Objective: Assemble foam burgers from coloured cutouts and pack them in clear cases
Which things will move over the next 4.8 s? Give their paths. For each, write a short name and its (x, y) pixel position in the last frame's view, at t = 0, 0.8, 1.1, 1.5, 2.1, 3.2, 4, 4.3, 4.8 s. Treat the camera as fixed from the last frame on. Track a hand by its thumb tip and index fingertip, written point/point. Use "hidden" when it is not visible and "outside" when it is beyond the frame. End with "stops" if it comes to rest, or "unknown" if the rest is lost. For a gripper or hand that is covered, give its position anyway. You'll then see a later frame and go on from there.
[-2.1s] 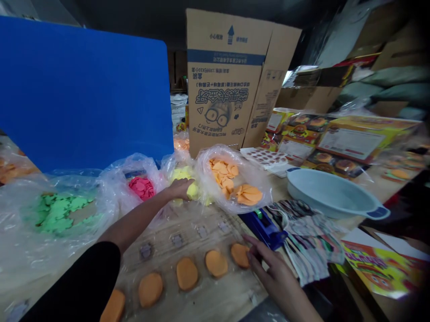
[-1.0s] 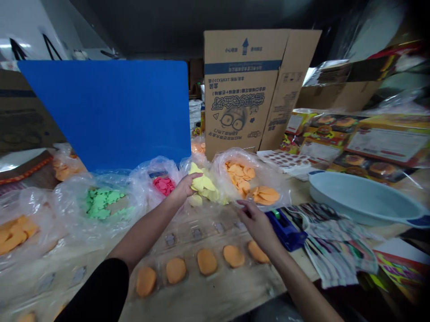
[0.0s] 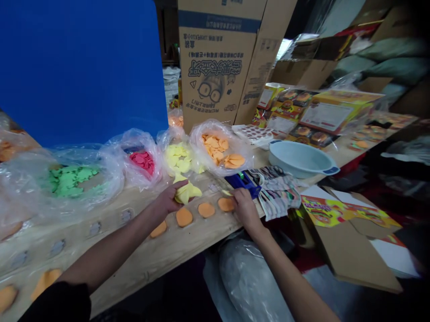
bunch of yellow foam slices: (186, 191) (188, 202) (186, 205) (182, 205) (170, 205) (170, 208) (168, 208) (152, 208) (144, 214)
yellow foam slice: (227, 193) (229, 207) stops
yellow foam slice: hidden hidden hidden (204, 199) (205, 205) (202, 208) (211, 213) stops
left hand: (188, 182)/(189, 185) (189, 192)/(193, 194) (185, 196)/(190, 199) (185, 196)/(189, 197) (171, 199)/(173, 198) (170, 200)/(173, 200) (170, 200)/(174, 201) (154, 203)/(156, 200) (135, 203)/(147, 205)
right hand: (232, 198)/(227, 195) (200, 197)/(199, 202) (206, 197)/(207, 201) (203, 197)/(207, 201) (205, 216)/(204, 217) (194, 218)/(195, 205) (172, 217)/(176, 217) (181, 212)/(180, 208) (178, 213)/(177, 208)

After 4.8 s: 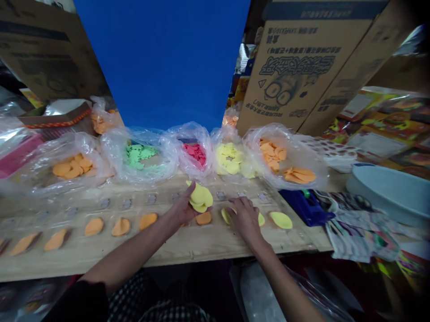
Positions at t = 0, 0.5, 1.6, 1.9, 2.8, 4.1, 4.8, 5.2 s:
bunch of yellow foam slices: (200, 197) (193, 200) (167, 204) (145, 207) (122, 219) (84, 234) (56, 253) (27, 258)
yellow foam slice: hidden hidden (177, 202) (178, 212) hidden (178, 222) stops
yellow foam slice: hidden hidden hidden hidden (139, 214) (148, 227) stops
yellow foam slice: hidden hidden hidden hidden hidden (114, 220) (121, 230) (121, 230)
yellow foam slice: hidden hidden hidden hidden hidden hidden (78, 232) (88, 224)
left hand: (194, 184)/(202, 190) (185, 185)/(199, 192) (155, 191)/(171, 195) (131, 194)/(147, 196) (107, 206)/(127, 207) (74, 218)/(96, 217) (52, 228)/(80, 231) (15, 241)/(46, 235)
right hand: (229, 207)/(228, 201) (203, 196)/(203, 196) (176, 205)/(177, 203) (178, 218)/(175, 220) (139, 213)/(141, 214) (104, 218)/(111, 216) (57, 227)/(68, 232) (78, 228)/(78, 229)

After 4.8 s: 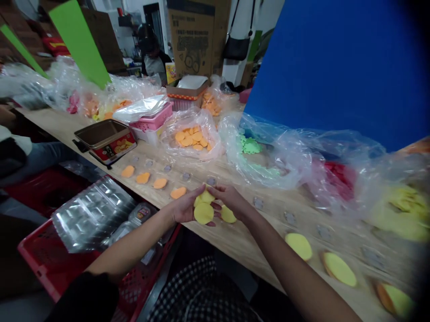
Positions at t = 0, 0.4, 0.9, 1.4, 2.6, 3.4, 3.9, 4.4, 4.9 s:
bunch of yellow foam slices: (204, 207) (179, 196) (173, 191) (167, 182) hidden hidden hidden hidden hidden
yellow foam slice: hidden hidden hidden (180, 184) (176, 195) (177, 191) stops
left hand: (203, 185)/(220, 199) (176, 180)/(189, 185) (168, 177)/(180, 180) (166, 175)/(175, 175) (160, 183)/(161, 178) (178, 166)/(179, 165) (414, 191)/(423, 191) outside outside
right hand: (209, 187)/(209, 194) (209, 192)/(209, 194) (203, 200)/(204, 204) (181, 180)/(185, 180) (177, 196)/(176, 200) (222, 185)/(219, 183) outside unknown

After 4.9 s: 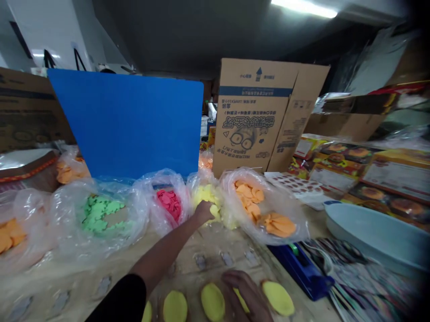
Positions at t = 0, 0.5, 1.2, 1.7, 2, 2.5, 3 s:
yellow foam slice: hidden (161, 240) outside outside outside outside outside
small bunch of yellow foam slices: (214, 211) (148, 237) hidden hidden hidden hidden outside
left hand: (216, 219)/(216, 208) (152, 240)/(157, 233) unknown
right hand: (230, 291)/(223, 284) (158, 247)/(166, 236) unknown

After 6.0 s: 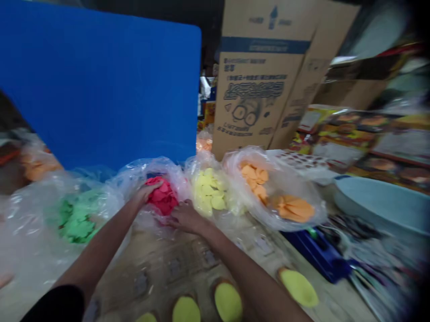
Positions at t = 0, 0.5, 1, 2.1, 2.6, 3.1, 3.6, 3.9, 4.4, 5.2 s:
bunch of red foam slices: (160, 194) (162, 194) (164, 195) (153, 202) (156, 199) (200, 232) (217, 253) (223, 263) (241, 283) (206, 283)
red foam slice: hidden hidden hidden hidden (207, 217) (301, 286) (301, 285) (296, 284) (304, 290) (304, 290)
red foam slice: hidden hidden hidden hidden hidden hidden hidden hidden (263, 280) (271, 304)
right hand: (167, 225)/(173, 222) (168, 223)/(176, 219) (171, 224)/(178, 221) (165, 201)/(164, 196) (209, 219)/(211, 212) (308, 287)/(319, 284) (308, 282)/(311, 280) (304, 281)/(308, 282) (269, 295)/(266, 287) outside/(270, 314)

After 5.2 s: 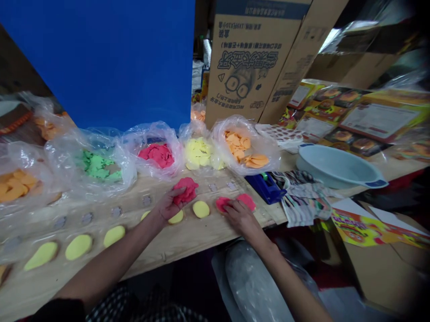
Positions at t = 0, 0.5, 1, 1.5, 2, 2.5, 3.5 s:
bunch of red foam slices: (185, 191) (189, 196) (178, 207) (164, 206) (163, 207) (154, 213) (135, 217)
red foam slice: hidden hidden (202, 198) (201, 210) (200, 208) (204, 210) (204, 210)
red foam slice: hidden hidden hidden hidden hidden (162, 207) (163, 218)
left hand: (186, 190)/(189, 183) (190, 197)/(190, 186) (182, 205)/(180, 196) (167, 205)/(168, 195) (165, 208)/(168, 196) (154, 213)/(157, 201) (128, 210)/(137, 203)
right hand: (225, 214)/(221, 209) (220, 200)/(215, 196) (199, 193)/(204, 192) (198, 203)/(200, 202) (196, 211)/(195, 208) (164, 204)/(168, 203) (156, 214)/(154, 205)

